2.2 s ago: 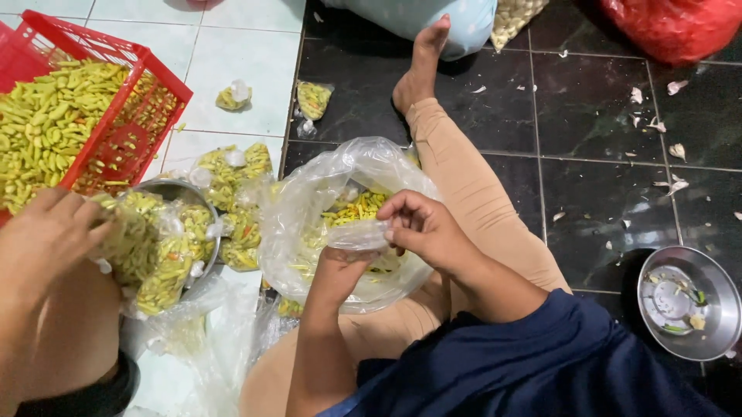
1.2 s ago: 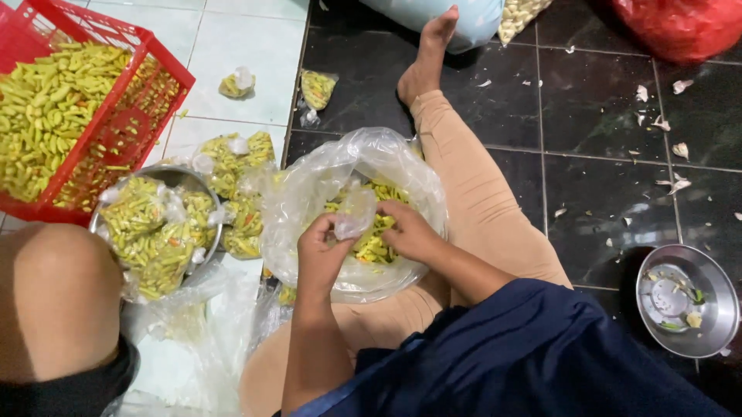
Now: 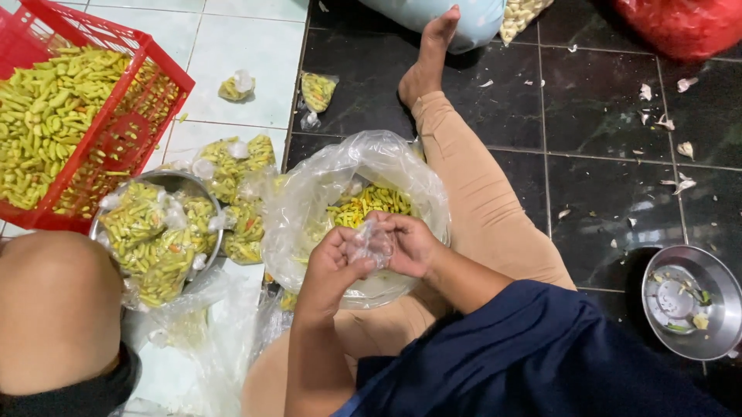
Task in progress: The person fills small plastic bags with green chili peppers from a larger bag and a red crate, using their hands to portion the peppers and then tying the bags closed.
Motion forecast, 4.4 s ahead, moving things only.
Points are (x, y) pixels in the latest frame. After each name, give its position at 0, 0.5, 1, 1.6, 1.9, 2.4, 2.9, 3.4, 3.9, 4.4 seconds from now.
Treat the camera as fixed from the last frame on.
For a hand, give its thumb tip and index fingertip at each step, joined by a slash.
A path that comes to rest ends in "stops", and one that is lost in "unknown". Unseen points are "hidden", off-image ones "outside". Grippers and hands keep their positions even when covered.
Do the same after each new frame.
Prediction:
small clear plastic bag: (370, 243) (343, 242) (340, 233) (353, 234) (335, 233) (342, 231) (337, 235) stops
handful of green chili peppers: hidden hidden hidden hidden hidden (379, 235) (347, 211) (339, 222) (336, 226) hidden
left hand: (378, 263)/(362, 243) (317, 227)/(323, 232) (341, 239)/(327, 216) (351, 238)/(344, 237) (325, 227)/(322, 228) (330, 231)/(325, 226) (324, 221)/(327, 226) (325, 220)/(329, 226) (321, 221)/(322, 223) (313, 221)/(314, 223)
right hand: (384, 224)/(376, 224) (358, 243)/(360, 235) (362, 238)/(363, 238) (368, 226)/(367, 222) (385, 242)/(378, 217) (374, 250)/(369, 239) (339, 229)/(337, 209) (348, 218)/(331, 205) (338, 218)/(335, 193) (351, 222)/(355, 226)

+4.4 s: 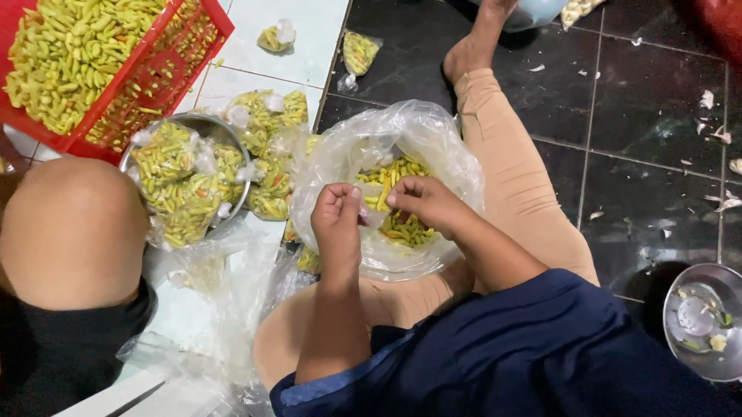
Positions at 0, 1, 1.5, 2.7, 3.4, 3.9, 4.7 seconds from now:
small clear plastic bag: (373, 206) (376, 206) (378, 207) (388, 203) stops
handful of green chili peppers: hidden (396, 227) (388, 198) hidden hidden hidden hidden
left hand: (354, 189)/(355, 192) (359, 193)/(358, 190) (362, 194)/(365, 190) (370, 197)/(373, 193) (362, 193)/(365, 190) (347, 193)/(349, 190) (366, 196)/(365, 196)
right hand: (390, 197)/(393, 202) (407, 239)/(403, 223) (392, 205)/(389, 191) (414, 233)/(410, 222) (395, 201)/(380, 185) (412, 239)/(412, 234) (403, 204)/(395, 190)

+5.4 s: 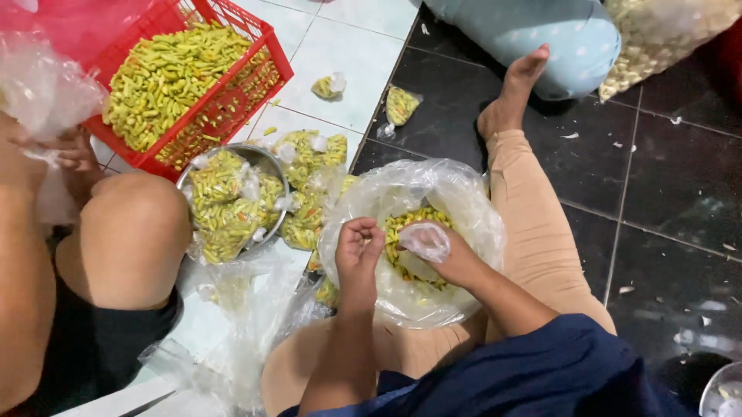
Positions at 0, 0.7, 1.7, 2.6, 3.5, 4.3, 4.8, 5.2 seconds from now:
small clear plastic bag: (423, 250) (449, 257) (425, 270) (382, 245) (414, 283) (410, 274) (398, 257) (402, 256)
left hand: (382, 235)/(374, 223) (455, 302)/(433, 293) (420, 293)/(415, 291) (354, 236)/(353, 232) (406, 266)/(408, 263) (398, 262)/(398, 259) (375, 240)/(382, 230) (393, 244)/(397, 236)
right hand: (410, 249)/(406, 232) (464, 213)/(448, 224) (471, 244)/(452, 232) (414, 275)/(407, 289) (419, 233)/(407, 220) (418, 260)/(428, 260) (399, 270)/(414, 254) (392, 264)/(401, 256)

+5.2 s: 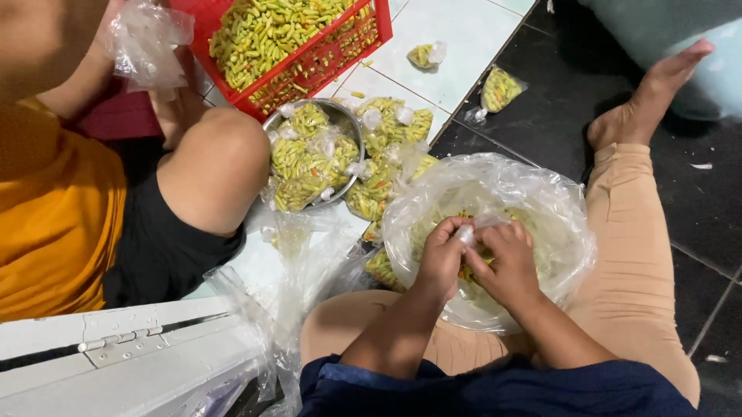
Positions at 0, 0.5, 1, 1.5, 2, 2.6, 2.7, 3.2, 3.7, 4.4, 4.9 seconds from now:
small clear plastic bag: (471, 246) (477, 246) (493, 251) (496, 235) (390, 151) stops
small clear plastic bag: (290, 264) (290, 264) (290, 264) (290, 264) (290, 264) (277, 303) (306, 234) (445, 235) (457, 243) (482, 187) (455, 176)
left hand: (468, 230)/(475, 223) (477, 228)/(476, 225) (494, 244)/(491, 250) (474, 221)/(469, 217) (464, 277)/(465, 274) (453, 264)/(465, 236) (455, 261)/(469, 230) (445, 215)/(454, 207) (417, 211)/(413, 209) (478, 250)/(473, 248) (448, 220)/(443, 228)
right hand: (462, 249)/(474, 244) (478, 238)/(486, 238) (500, 237)/(504, 226) (495, 219)/(495, 213) (341, 230)/(330, 222) (348, 266)/(336, 258) (399, 246)/(383, 243) (486, 273)/(478, 248) (490, 241)/(485, 244) (505, 218)/(507, 220) (524, 215)/(527, 205)

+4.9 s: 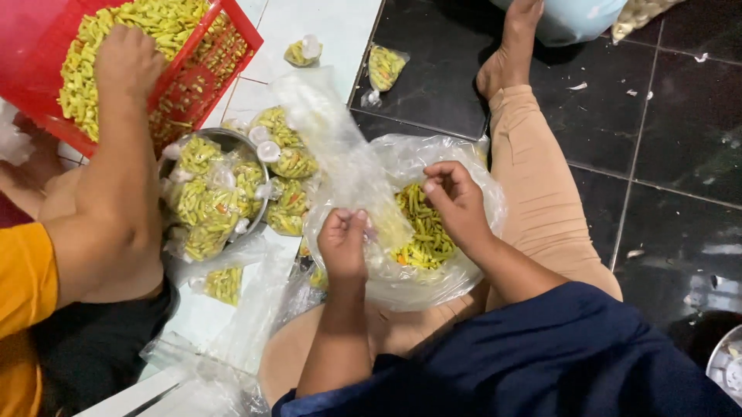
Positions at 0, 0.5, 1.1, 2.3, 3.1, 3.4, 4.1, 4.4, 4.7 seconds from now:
small clear plastic bag: (345, 168) (339, 197) (344, 192) (394, 238) (397, 220) (397, 222) (382, 233) (385, 225) (378, 222)
left hand: (360, 210)/(358, 220) (367, 207)/(361, 219) (392, 227)/(381, 211) (393, 236)/(398, 245) (385, 221)/(384, 224) (382, 222)/(383, 226) (364, 221)/(366, 226) (397, 235)/(388, 223) (370, 216)/(374, 212)
right hand: (426, 183)/(427, 172) (388, 250)/(382, 217) (408, 213)/(420, 214) (414, 243)/(429, 256) (412, 229)/(412, 199) (413, 215)/(410, 216) (400, 233)/(408, 232) (405, 207)/(414, 213) (393, 231)/(397, 221)

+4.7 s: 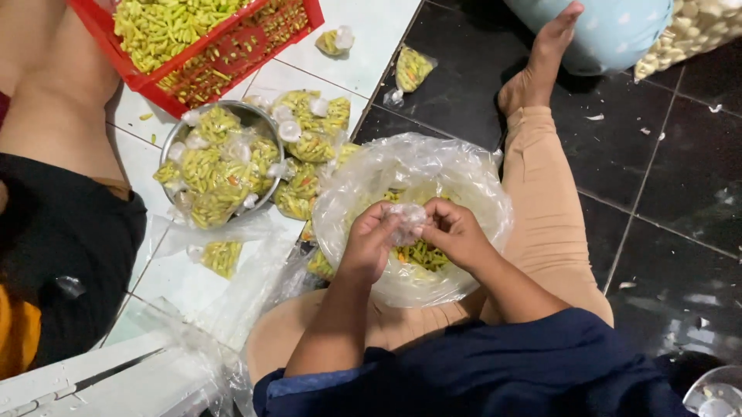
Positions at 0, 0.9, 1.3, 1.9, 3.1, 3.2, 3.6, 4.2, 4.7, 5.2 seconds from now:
small clear plastic bag: (407, 221) (408, 222) (416, 227) (427, 230) (429, 229) (421, 230) (432, 226) (384, 212) (397, 206) (408, 207)
handful of green chili peppers: hidden hidden hidden hidden hidden hidden hidden (422, 226) (458, 206) (426, 203)
left hand: (397, 215)/(400, 211) (405, 227)/(393, 214) (400, 234)/(395, 236) (417, 245)/(420, 229) (418, 242)/(423, 231) (442, 257)/(427, 204) (441, 249)/(440, 203) (410, 239)/(389, 205) (414, 224)/(398, 197) (431, 227)/(417, 198)
right hand: (415, 233)/(421, 225) (420, 244)/(430, 240) (434, 239)/(443, 218) (434, 247)/(436, 233) (439, 240)/(438, 231) (446, 234)/(444, 236) (445, 230)/(449, 227) (408, 258)/(411, 223) (450, 222)/(451, 200) (430, 214)/(419, 185)

